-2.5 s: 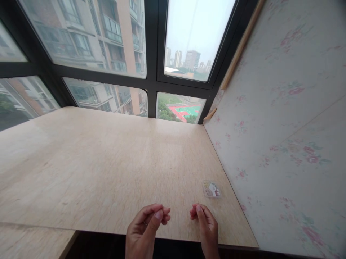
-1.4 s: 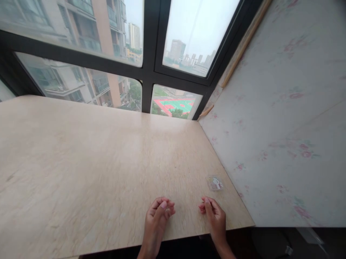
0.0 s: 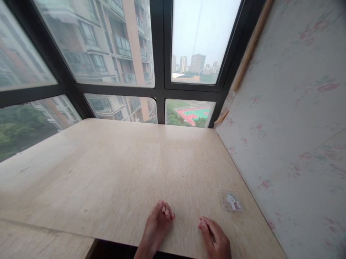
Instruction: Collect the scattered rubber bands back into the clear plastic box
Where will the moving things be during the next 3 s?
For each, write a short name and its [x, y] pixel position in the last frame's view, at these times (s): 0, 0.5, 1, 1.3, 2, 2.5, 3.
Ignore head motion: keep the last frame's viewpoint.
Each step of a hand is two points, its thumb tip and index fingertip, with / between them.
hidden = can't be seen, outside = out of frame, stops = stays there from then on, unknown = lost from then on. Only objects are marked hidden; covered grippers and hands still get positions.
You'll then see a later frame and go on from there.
clear plastic box: [230, 201] [230, 201] [231, 203] [229, 200] [218, 198] [217, 199] [214, 197]
clear plastic lid with label: [231, 200] [231, 200] [233, 200] [229, 198] [221, 196] [220, 200] [218, 198]
left hand: [164, 201]/[163, 212] [162, 203]/[159, 210] [165, 206]/[162, 211] [175, 211]/[175, 217] [225, 213]/[216, 188] [223, 211]/[216, 192] [219, 207]/[217, 190]
right hand: [203, 224]/[199, 221] [206, 235]/[200, 230] [235, 210]/[234, 192] [230, 208]/[225, 187] [227, 206]/[221, 191] [227, 211]/[219, 196] [225, 207]/[215, 194]

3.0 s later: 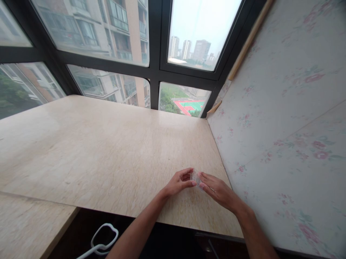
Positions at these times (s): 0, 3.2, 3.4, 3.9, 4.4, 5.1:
clear plastic box: [195, 178] [129, 141] [165, 152] [199, 184] [203, 187] [207, 189]
clear plastic lid with label: [198, 178] [204, 176] [216, 178] [221, 175] [221, 173] [214, 164]
left hand: [196, 184]/[197, 171] [121, 132]/[128, 133] [164, 149]/[161, 142] [201, 194]/[199, 175] [201, 196]/[201, 177] [204, 197]/[204, 177]
right hand: [202, 185]/[195, 175] [208, 182]/[205, 177] [221, 179]/[214, 174] [226, 178]/[221, 174] [219, 176]/[218, 172] [226, 177]/[224, 174]

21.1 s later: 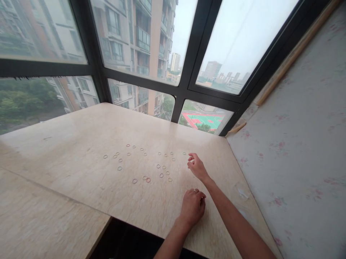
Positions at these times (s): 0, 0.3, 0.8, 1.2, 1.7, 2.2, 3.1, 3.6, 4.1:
pale yellow rubber band: [184, 153] [182, 154] [191, 163] [204, 175] [251, 200] [247, 199] [240, 199] [243, 201] hidden
right hand: [190, 163]/[188, 156] [182, 158]/[183, 158] [194, 166]/[192, 167] [209, 179]/[205, 176] [260, 204]/[252, 201] [252, 205]/[247, 199] [245, 199]/[241, 200] [245, 198]/[244, 200] [252, 209]/[248, 208]

